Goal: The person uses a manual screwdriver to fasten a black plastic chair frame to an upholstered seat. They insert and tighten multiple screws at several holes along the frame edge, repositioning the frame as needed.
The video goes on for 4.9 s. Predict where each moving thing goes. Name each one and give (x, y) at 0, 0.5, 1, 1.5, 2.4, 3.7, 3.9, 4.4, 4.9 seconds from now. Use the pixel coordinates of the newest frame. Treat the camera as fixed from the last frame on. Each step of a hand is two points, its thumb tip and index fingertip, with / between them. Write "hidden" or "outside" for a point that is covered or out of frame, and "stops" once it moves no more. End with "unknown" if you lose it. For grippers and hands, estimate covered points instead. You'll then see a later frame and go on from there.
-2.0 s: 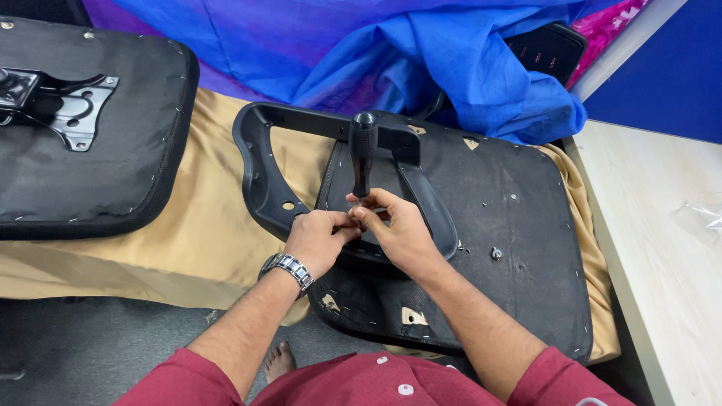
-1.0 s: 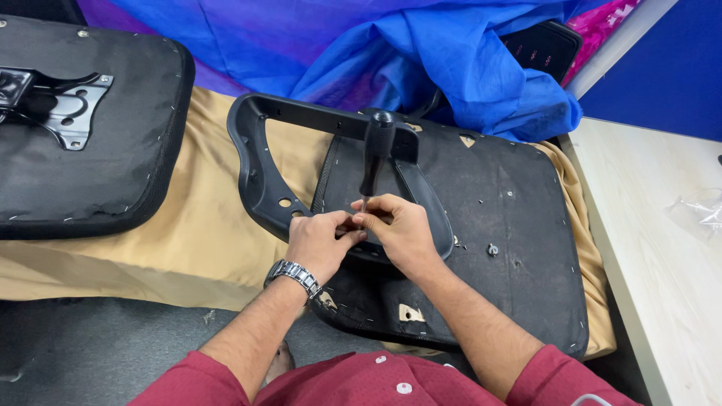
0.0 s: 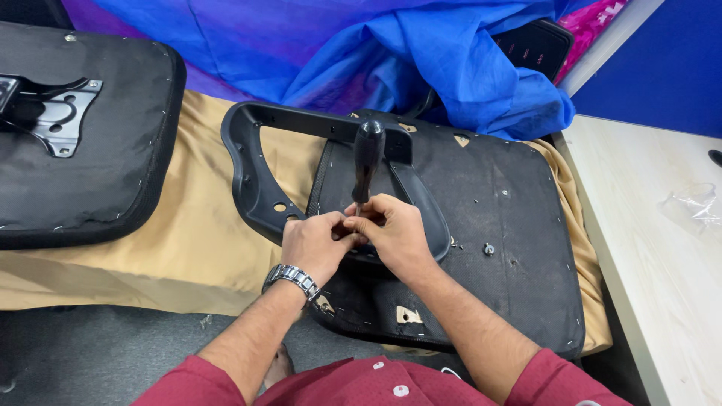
black-handled screwdriver: (365, 170) (359, 175) (371, 161) (350, 163) (358, 161) (345, 157) (340, 152) stops
right hand: (349, 221)/(351, 215) (346, 226)/(353, 225) (355, 216)/(357, 204) (350, 221)/(353, 200) (347, 216)/(348, 209) (344, 217)/(344, 203) (347, 214)/(343, 192) (347, 215)/(345, 198) (347, 215)/(347, 199)

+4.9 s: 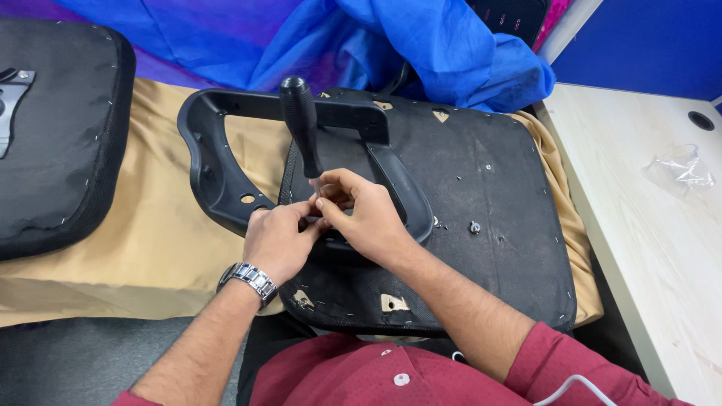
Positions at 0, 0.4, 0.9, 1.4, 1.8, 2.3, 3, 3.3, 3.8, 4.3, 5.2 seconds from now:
black-handled screwdriver: (305, 138) (319, 144) (327, 138) (333, 139) (316, 142) (320, 137) (318, 143) (312, 146) (332, 148) (362, 150) (351, 145)
left hand: (331, 219)/(323, 208) (334, 221)/(323, 209) (334, 221)/(323, 214) (334, 224)/(320, 213) (327, 223)/(316, 208) (331, 219)/(318, 214) (331, 222)/(318, 217) (325, 221)/(315, 218) (330, 225)/(315, 222) (334, 226)/(321, 227) (332, 230)/(324, 219)
right hand: (321, 203)/(319, 185) (315, 204)/(317, 192) (317, 203)/(324, 196) (317, 204)/(316, 194) (313, 210)/(323, 201) (314, 205)/(323, 197) (312, 207)/(311, 189) (307, 217)/(309, 199) (314, 209)/(326, 210) (322, 203)/(325, 198) (330, 202)/(331, 180)

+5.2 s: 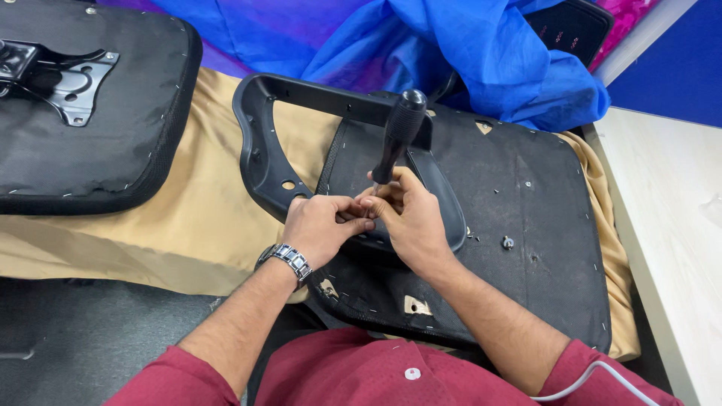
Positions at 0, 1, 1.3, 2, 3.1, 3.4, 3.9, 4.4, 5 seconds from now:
black-handled screwdriver: (396, 144) (422, 138) (402, 145) (411, 132) (500, 185) (469, 182) (459, 186) (431, 188) (385, 143)
black plastic armrest frame: (336, 103) (341, 96) (345, 100) (345, 100) (367, 98) (361, 100) (351, 93) (348, 98) (338, 131)
left hand: (368, 224)/(360, 213) (364, 208)/(367, 199) (371, 181)/(367, 171) (383, 169)/(379, 165) (451, 226)/(447, 228) (442, 221)/(435, 215) (284, 149)/(268, 127) (274, 153)/(266, 164) (296, 209)/(250, 195)
right hand: (369, 197)/(373, 176) (398, 181)/(398, 172) (375, 185)/(378, 183) (392, 173)/(389, 180) (487, 218)/(481, 219) (442, 216)/(467, 203) (440, 221)/(470, 206) (447, 218)/(456, 202) (380, 180)/(366, 185)

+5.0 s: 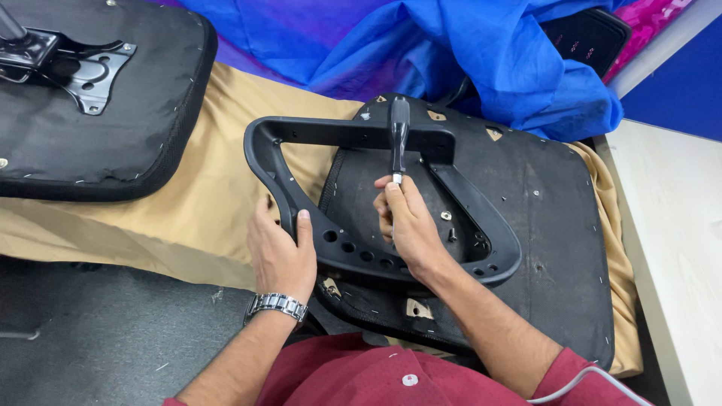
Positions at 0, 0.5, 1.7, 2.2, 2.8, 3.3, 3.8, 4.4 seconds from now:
black-handled screwdriver: (398, 149) (398, 170) (369, 170) (360, 171) (356, 170) (335, 166) (362, 178) (354, 166)
left hand: (306, 208)/(263, 192) (340, 234)/(340, 228) (337, 226)/(339, 233) (339, 225)/(341, 226) (333, 230)/(331, 201) (343, 202)/(343, 194) (347, 211)/(343, 207) (341, 210)/(349, 200)
right hand: (391, 185)/(377, 189) (358, 202)/(360, 204) (347, 211)/(345, 207) (342, 215)/(346, 209) (344, 213)/(342, 200) (356, 208)/(365, 196) (343, 205)/(343, 182) (350, 199)/(347, 175)

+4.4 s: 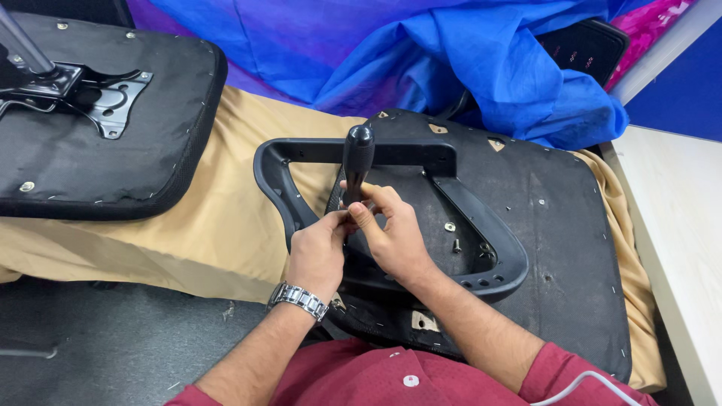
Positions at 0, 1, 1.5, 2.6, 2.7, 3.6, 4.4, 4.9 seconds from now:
left hand: (345, 219)/(352, 209) (350, 225)/(352, 215) (349, 226)/(344, 223) (349, 222)/(352, 221) (352, 223)/(347, 224) (350, 223)/(351, 217) (353, 222)/(347, 213) (350, 230)/(352, 222)
right hand: (353, 208)/(349, 185) (356, 197)/(357, 191) (351, 200)/(354, 184) (342, 208)/(343, 188) (342, 206)/(340, 176) (341, 201)/(328, 180) (339, 209)/(340, 187) (338, 206)/(340, 181)

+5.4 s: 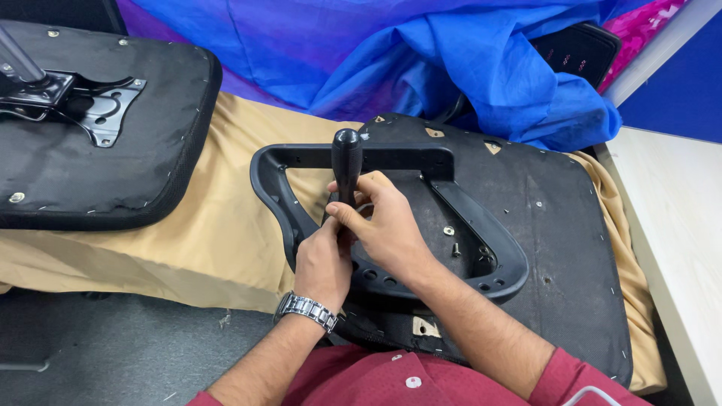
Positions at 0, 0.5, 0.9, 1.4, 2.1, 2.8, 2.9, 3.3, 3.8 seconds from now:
black-handled screwdriver: (346, 179) (349, 180) (349, 178) (352, 179) (349, 177) (365, 180) (367, 181) (361, 179) (343, 184)
right hand: (331, 210)/(334, 190) (331, 208)/(335, 191) (328, 209)/(339, 178) (332, 208)/(343, 178) (340, 202)/(344, 177) (339, 203)/(355, 179) (339, 204)/(350, 178) (337, 205)/(350, 176) (324, 212)/(338, 181)

